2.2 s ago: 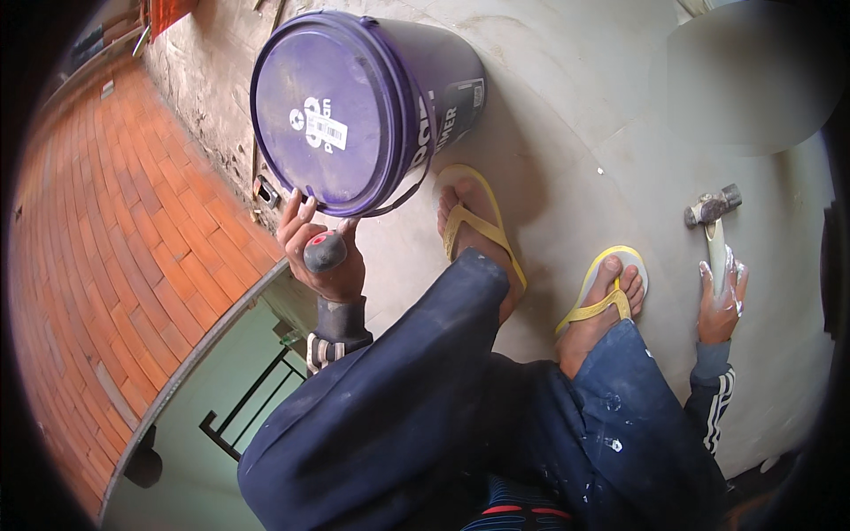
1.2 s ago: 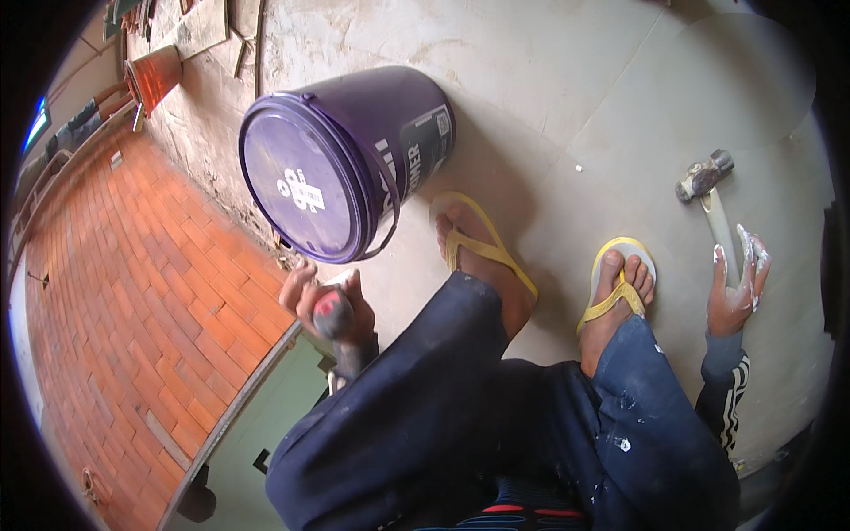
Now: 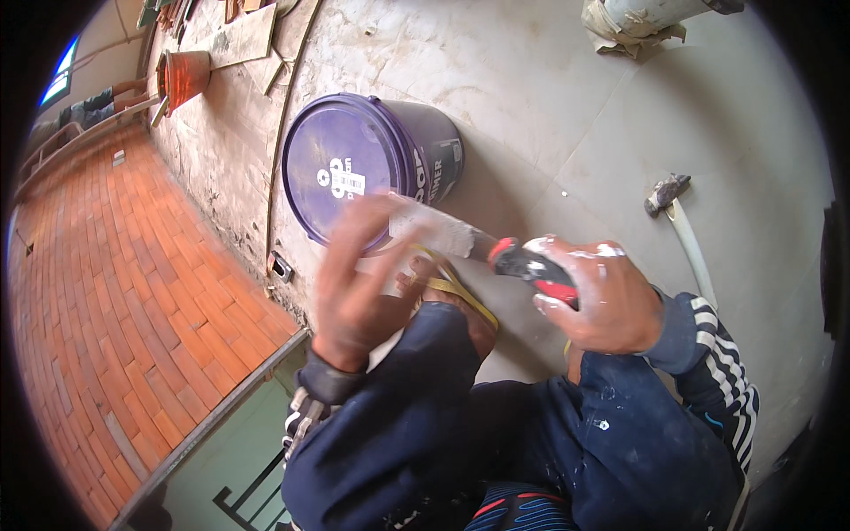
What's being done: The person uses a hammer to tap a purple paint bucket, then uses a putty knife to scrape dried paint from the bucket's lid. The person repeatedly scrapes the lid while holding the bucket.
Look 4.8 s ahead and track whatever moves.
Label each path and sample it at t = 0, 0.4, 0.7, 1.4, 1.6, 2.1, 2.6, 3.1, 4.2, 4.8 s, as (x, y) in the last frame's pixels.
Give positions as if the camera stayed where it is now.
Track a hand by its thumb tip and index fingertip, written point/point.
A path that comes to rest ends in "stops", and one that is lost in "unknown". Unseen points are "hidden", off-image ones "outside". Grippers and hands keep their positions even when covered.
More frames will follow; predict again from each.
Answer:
putty knife with red and black handle: (483, 247) (513, 203) (506, 202) (510, 206) (508, 209) (507, 193) (520, 206) (505, 209) (506, 217) (499, 219)
left hand: (423, 255)/(417, 218) (273, 190)/(289, 163) (273, 191)/(288, 163) (273, 190)/(290, 161) (273, 191)/(290, 162) (276, 187)/(294, 156) (277, 186)/(294, 157) (271, 166)/(294, 143) (271, 173)/(285, 152) (271, 172)/(292, 148)
right hand: (542, 303)/(538, 236) (553, 259)/(566, 215) (548, 256)/(558, 216) (544, 265)/(565, 219) (541, 272)/(564, 222) (564, 267)/(573, 204) (545, 266)/(572, 222) (556, 284)/(576, 228) (549, 288)/(574, 239) (524, 267)/(544, 210)

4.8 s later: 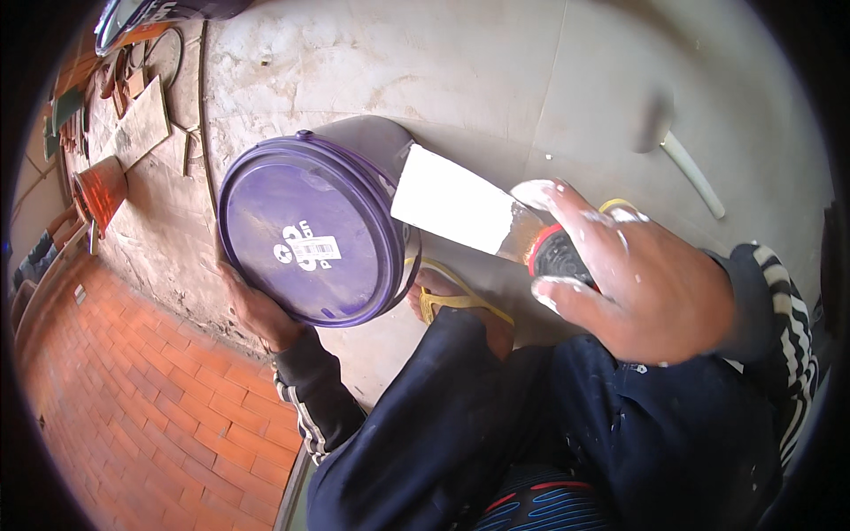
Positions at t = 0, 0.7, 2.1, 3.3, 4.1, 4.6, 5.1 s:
purple paint bucket: (319, 220) (335, 217) (330, 217) (336, 236) (338, 234) (296, 231) (289, 221)
putty knife with red and black handle: (510, 230) (497, 200) (495, 183) (467, 137) (424, 171) (436, 228) (423, 225)
left hand: (216, 270)/(227, 231) (220, 265)/(232, 216) (215, 266)/(228, 223) (286, 327)/(290, 299) (277, 310)/(267, 284) (200, 232)/(206, 208) (199, 247)/(210, 215)
right hand: (561, 277)/(557, 199) (519, 241)/(530, 195) (520, 222)/(525, 185) (469, 173)/(459, 156) (401, 223)/(417, 204) (427, 263)/(420, 253) (444, 258)/(459, 230)

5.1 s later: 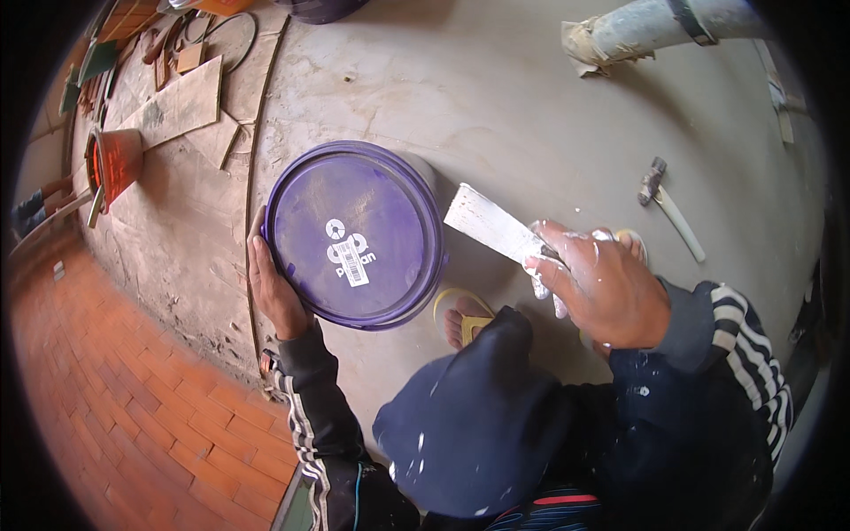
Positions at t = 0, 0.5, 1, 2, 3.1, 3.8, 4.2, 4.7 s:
putty knife with red and black handle: (518, 242) (500, 186) (499, 200) (482, 200) (493, 205) (495, 183) (486, 184) (477, 177)
left hand: (252, 239)/(266, 211) (322, 316)/(300, 299) (271, 321)/(277, 290) (255, 297)/(260, 265) (264, 294)/(269, 259) (263, 292)/(267, 259) (259, 300)/(264, 263) (255, 300)/(265, 266)
right hand: (540, 265)/(541, 249) (517, 198)/(512, 188) (521, 219)/(506, 193) (522, 220)/(515, 211) (520, 216)/(522, 210) (519, 205)/(508, 184) (509, 205)/(499, 177) (520, 205)/(509, 187)

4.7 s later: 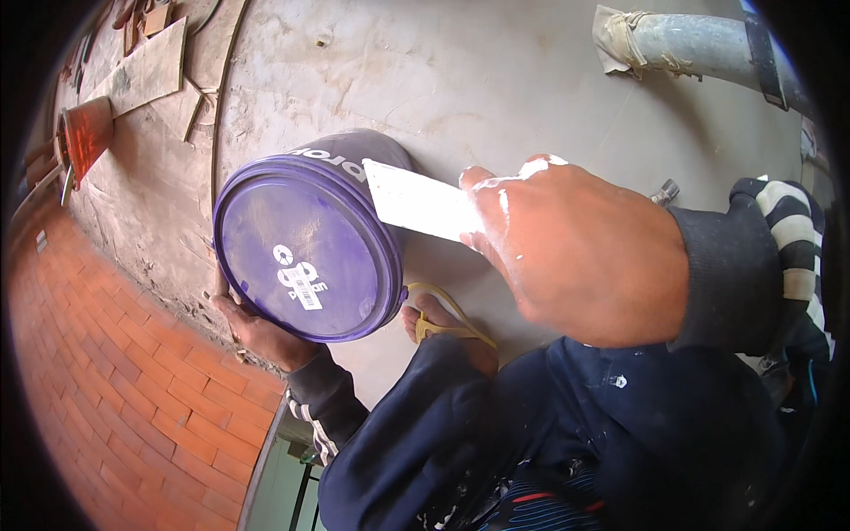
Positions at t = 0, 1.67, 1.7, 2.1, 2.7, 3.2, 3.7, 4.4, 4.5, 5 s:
purple paint bucket: (313, 239) (315, 241) (316, 240) (313, 242) (318, 246) (331, 214) (330, 215) (342, 214) (346, 205) (338, 219)
putty knife with red and black handle: (446, 210) (428, 161) (430, 161) (448, 181) (456, 174) (541, 188) (531, 199) (544, 172) (541, 167) (542, 161)
left hand: (214, 301)/(225, 258) (215, 303)/(226, 257) (216, 302)/(226, 256) (218, 300)/(227, 259) (198, 245)/(225, 227) (199, 176)/(235, 163) (197, 234)/(214, 202) (201, 235)/(228, 193) (207, 226)/(235, 185) (207, 242)/(223, 205)
right hand: (492, 259)/(485, 223) (495, 201)/(469, 168) (496, 200)/(468, 166) (463, 191)/(462, 205) (486, 192)/(469, 166) (568, 208)/(564, 183) (559, 224)/(559, 193) (583, 220)/(582, 179) (589, 219)/(577, 170) (581, 174)/(558, 148)

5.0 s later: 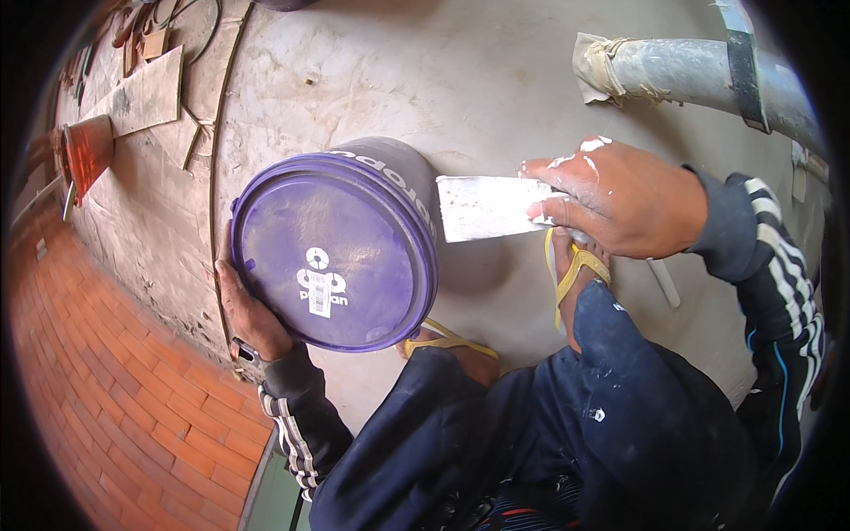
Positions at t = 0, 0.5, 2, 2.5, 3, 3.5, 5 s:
putty knife with red and black handle: (518, 206) (505, 175) (530, 205) (510, 201) (504, 203) (513, 218) (485, 183)
left hand: (217, 264)/(231, 229) (228, 254)/(242, 213) (228, 244)/(239, 212) (229, 239)/(242, 210) (222, 250)/(237, 211) (227, 249)/(240, 214) (225, 252)/(238, 220)
right hand: (552, 219)/(534, 192) (501, 181)/(521, 203) (577, 245)/(545, 218) (528, 218)/(528, 207) (532, 229)/(542, 215) (503, 215)/(492, 236) (492, 203)/(486, 202)

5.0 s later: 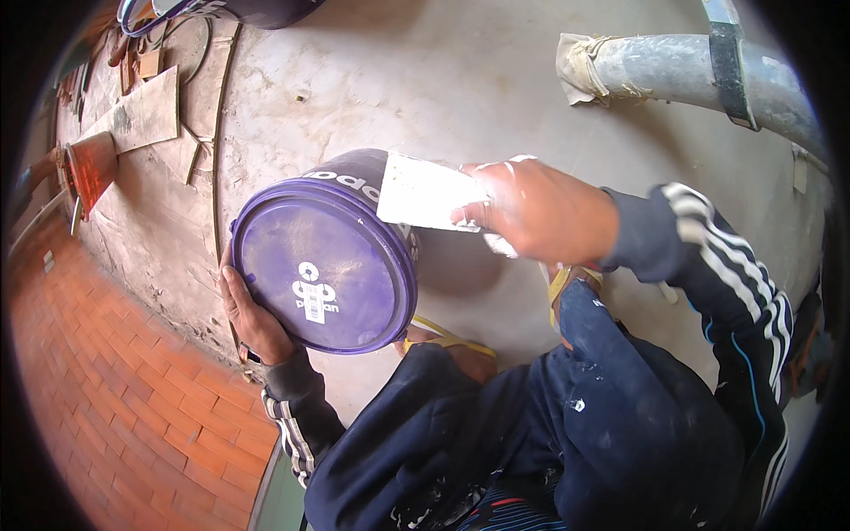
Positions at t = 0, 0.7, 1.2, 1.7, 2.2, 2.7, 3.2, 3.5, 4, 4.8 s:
putty knife with red and black handle: (457, 199) (459, 196) (457, 155) (450, 174) (438, 161) (432, 149) (446, 159) (436, 159) (440, 153) (443, 162)
left hand: (223, 274)/(234, 243) (224, 273)/(235, 244) (223, 275)/(236, 243) (225, 269)/(239, 237) (227, 268)/(238, 237) (231, 265)/(243, 235) stops
right hand: (463, 219)/(461, 217) (446, 197)/(445, 217) (485, 174)/(471, 164) (476, 199)/(482, 176) (488, 193)/(478, 174) (454, 160)/(470, 146) (454, 169)/(446, 173) (478, 165)/(462, 149) (460, 154)/(458, 155) (450, 172)/(449, 168)

